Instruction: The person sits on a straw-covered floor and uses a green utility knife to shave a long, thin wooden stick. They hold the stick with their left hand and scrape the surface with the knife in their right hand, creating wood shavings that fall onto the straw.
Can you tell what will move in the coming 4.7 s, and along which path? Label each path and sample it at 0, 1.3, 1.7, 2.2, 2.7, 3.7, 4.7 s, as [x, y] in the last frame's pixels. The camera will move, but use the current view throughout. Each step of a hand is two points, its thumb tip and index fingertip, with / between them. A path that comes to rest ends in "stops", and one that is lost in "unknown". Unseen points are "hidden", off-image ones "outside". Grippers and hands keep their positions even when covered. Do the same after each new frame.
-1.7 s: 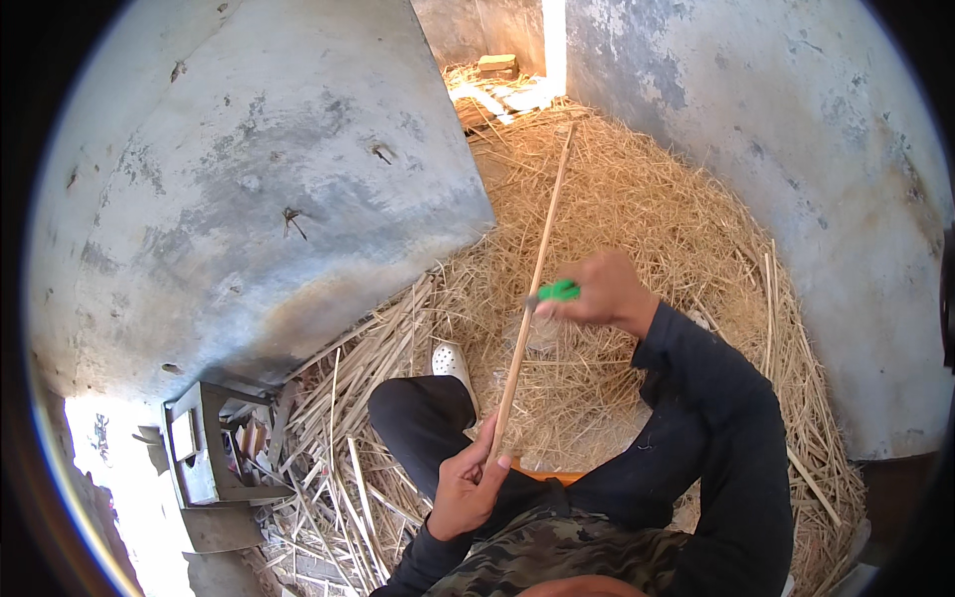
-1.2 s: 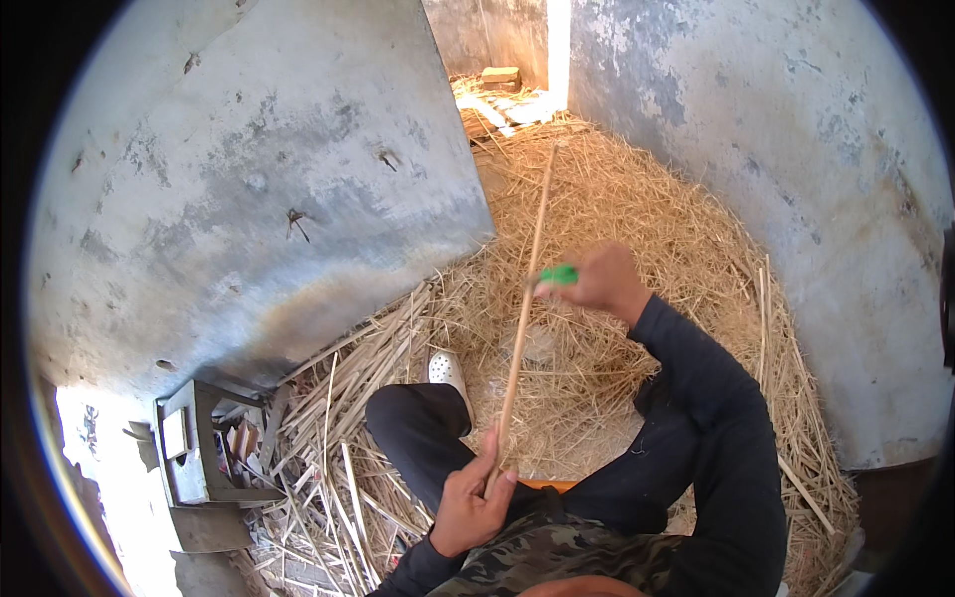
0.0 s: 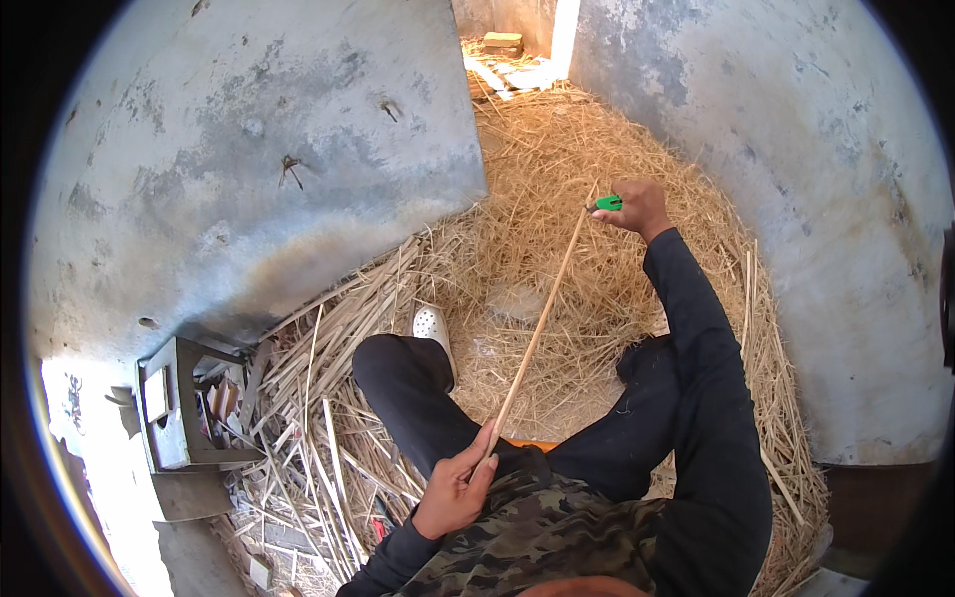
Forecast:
long thin wooden stick: [543, 319] [530, 263] [557, 295] [531, 267] [580, 309] [543, 229] [587, 333]
green utility knife: [607, 203] [551, 264] [610, 182] [558, 248] [650, 176] [556, 255] [694, 177]
left hand: [495, 466]/[492, 428] [496, 407]/[508, 375] [508, 427]/[517, 396] [499, 416]/[508, 386] [517, 469]/[527, 444] [501, 364]/[528, 360] [476, 458]/[500, 454]
right hand: [596, 199]/[626, 197] [539, 279]/[574, 273] [575, 205]/[592, 216] [543, 260]/[582, 247] [646, 181]/[659, 197] [540, 267]/[574, 260] [662, 164]/[675, 200]

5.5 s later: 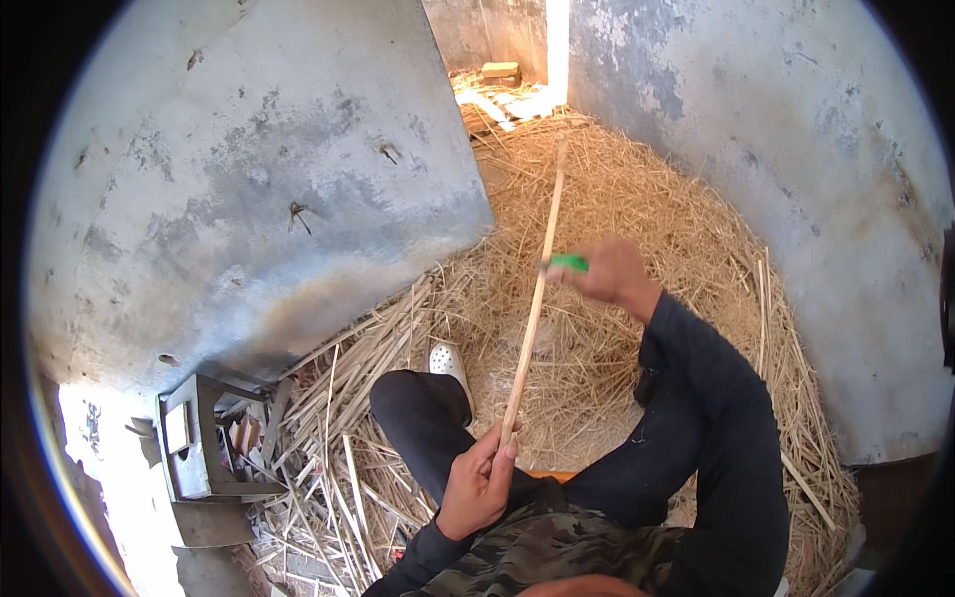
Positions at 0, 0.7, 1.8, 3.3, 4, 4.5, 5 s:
long thin wooden stick: [537, 296] [535, 296] [509, 283] [501, 351] [525, 282] [561, 328] [532, 282]
green utility knife: [569, 263] [562, 285] [606, 229] [680, 219] [542, 307] [613, 201] [558, 287]
left hand: [514, 446]/[521, 423] [519, 458]/[518, 429] [484, 439]/[485, 416] [478, 492]/[473, 464] [502, 444]/[492, 412] [518, 474]/[509, 444] [506, 441]/[497, 417]
right hand: [548, 292]/[550, 270] [543, 298]/[575, 280] [586, 239]/[609, 249] [664, 192]/[678, 206] [529, 320]/[570, 295] [591, 211]/[628, 223] [544, 295]/[583, 282]

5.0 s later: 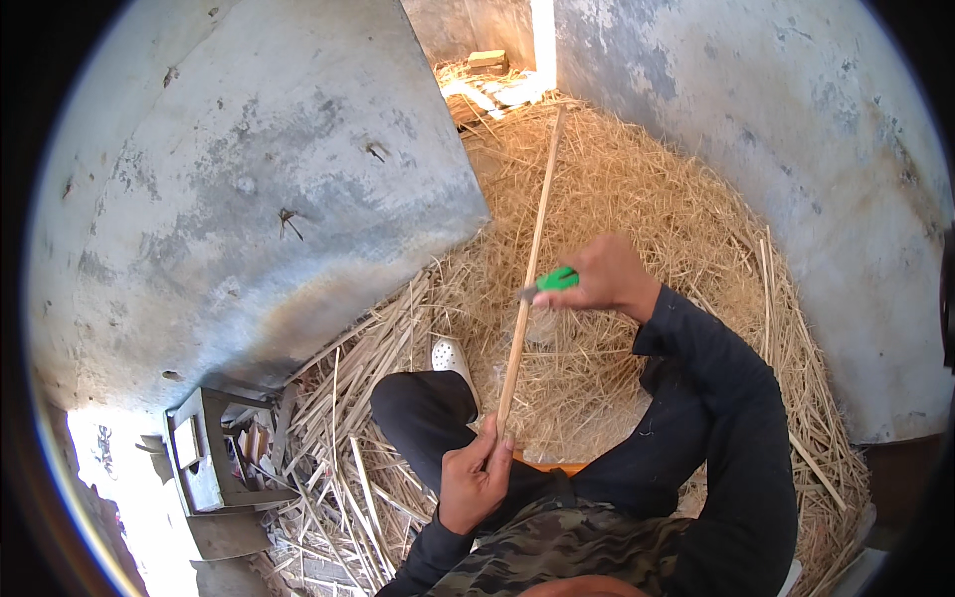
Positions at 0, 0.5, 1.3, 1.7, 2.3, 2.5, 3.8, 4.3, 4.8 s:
long thin wooden stick: [530, 278] [524, 281] [578, 321] [482, 281] [523, 282] [533, 294] [549, 319] [532, 334] [516, 276]
green utility knife: [557, 281] [548, 281] [672, 164] [601, 220] [551, 256] [568, 241] [596, 201] [584, 224] [592, 216]
left hand: [510, 442]/[500, 417] [498, 448]/[488, 416] [505, 486]/[498, 458] [498, 429]/[483, 393] [511, 441]/[504, 402] [511, 451]/[503, 412] [517, 470]/[516, 436] [490, 481]/[505, 458] [491, 440]/[495, 411]
right hand: [542, 290]/[583, 274] [532, 310]/[579, 280] [639, 167]/[665, 194] [582, 227]/[614, 238] [535, 277]/[570, 266] [546, 259]/[573, 256] [578, 213]/[619, 209] [577, 232]/[611, 217] [569, 224]/[601, 235]

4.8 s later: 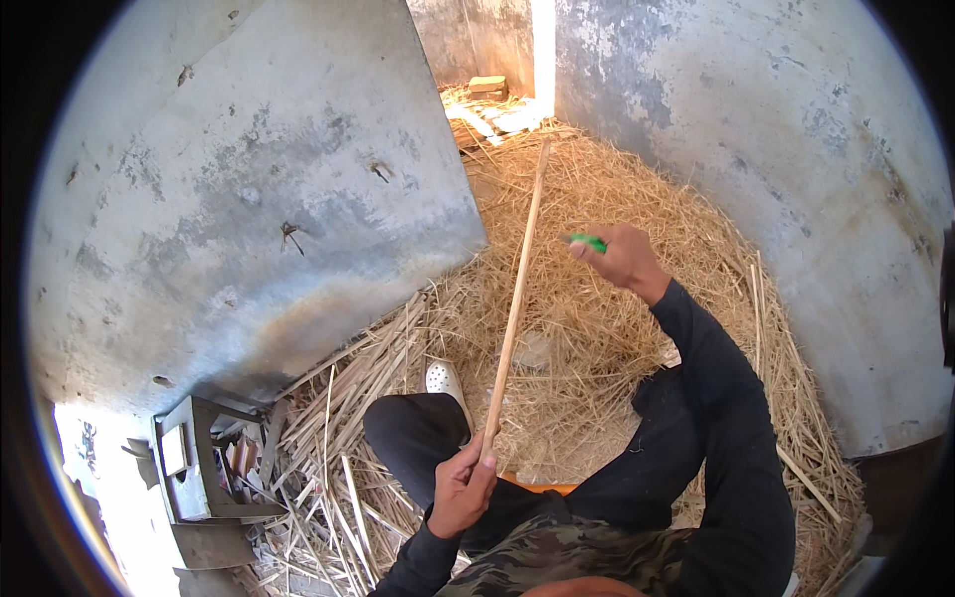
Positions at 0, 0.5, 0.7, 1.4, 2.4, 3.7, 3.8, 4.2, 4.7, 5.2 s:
long thin wooden stick: [518, 298] [520, 296] [521, 287] [549, 330] [546, 284] [545, 266] [543, 267] [538, 283] [549, 320] [555, 316]
green utility knife: [591, 242] [539, 315] [544, 289] [599, 224] [621, 217] [551, 309] [561, 281] [558, 283] [584, 246] [588, 247]
left hand: [492, 457]/[495, 429] [507, 446]/[496, 419] [503, 446]/[493, 419] [505, 475]/[502, 445] [526, 439]/[528, 414] [523, 380]/[536, 378] [524, 387]/[531, 382] [517, 415]/[525, 406] [532, 448]/[541, 441] [527, 455]/[528, 443]
right hand: [569, 250]/[599, 260] [527, 320]/[572, 304] [529, 311]/[572, 293] [570, 243]/[601, 258] [613, 203]/[610, 241] [539, 325]/[584, 309] [541, 313]/[587, 300] [544, 301]/[587, 281] [567, 256]/[610, 261] [575, 262]/[614, 258]

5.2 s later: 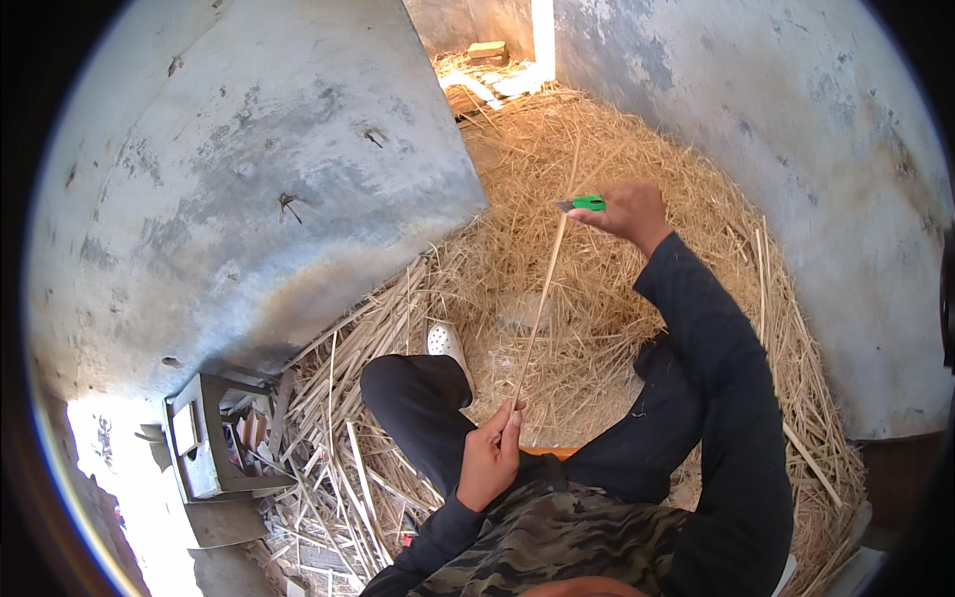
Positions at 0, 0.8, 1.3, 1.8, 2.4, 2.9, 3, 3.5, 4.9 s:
long thin wooden stick: [551, 272] [526, 267] [532, 273] [550, 300] [501, 245] [522, 246] [527, 249] [543, 272] [567, 267]
green utility knife: [586, 203] [577, 224] [566, 234] [606, 186] [573, 238] [537, 285] [549, 252] [575, 206] [596, 199]
left hand: [520, 413]/[522, 402] [498, 413]/[508, 404] [491, 422]/[494, 410] [500, 446]/[504, 430] [497, 365]/[516, 363] [509, 358]/[524, 352] [512, 366]/[526, 359] [526, 398]/[542, 391] [546, 395]/[558, 386]
right hand: [572, 218]/[615, 216] [564, 237]/[607, 231] [551, 248]/[591, 234] [604, 186]/[643, 188] [554, 252]/[595, 254] [523, 307]/[569, 282] [531, 282]/[577, 259] [560, 226]/[600, 206] [577, 214]/[615, 205]

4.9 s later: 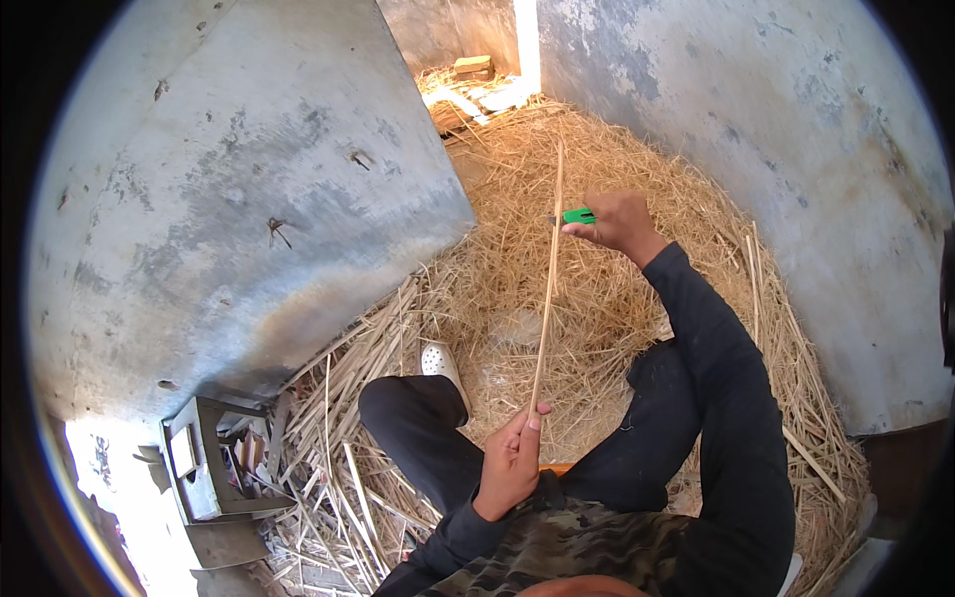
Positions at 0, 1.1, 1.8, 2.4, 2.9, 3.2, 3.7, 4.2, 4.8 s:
long thin wooden stick: [551, 290] [534, 308] [537, 303] [496, 271] [505, 263] [497, 260] [529, 294] [471, 291] [496, 288]
green utility knife: [577, 216] [632, 202] [575, 206] [537, 292] [529, 275] [514, 316] [569, 202] [599, 198] [524, 263]
left hand: [536, 418]/[548, 407] [489, 444]/[504, 436] [512, 461]/[527, 455] [489, 385]/[513, 385] [499, 396]/[504, 381] [489, 400]/[487, 381] [506, 440]/[512, 426] [455, 408]/[483, 407] [486, 403]/[510, 400]
right hand: [558, 233]/[597, 221] [610, 183]/[624, 201] [578, 205]/[612, 210] [525, 308]/[561, 291] [510, 313]/[553, 291] [497, 339]/[540, 308] [550, 216]/[582, 216] [571, 190]/[594, 214] [502, 303]/[543, 276]

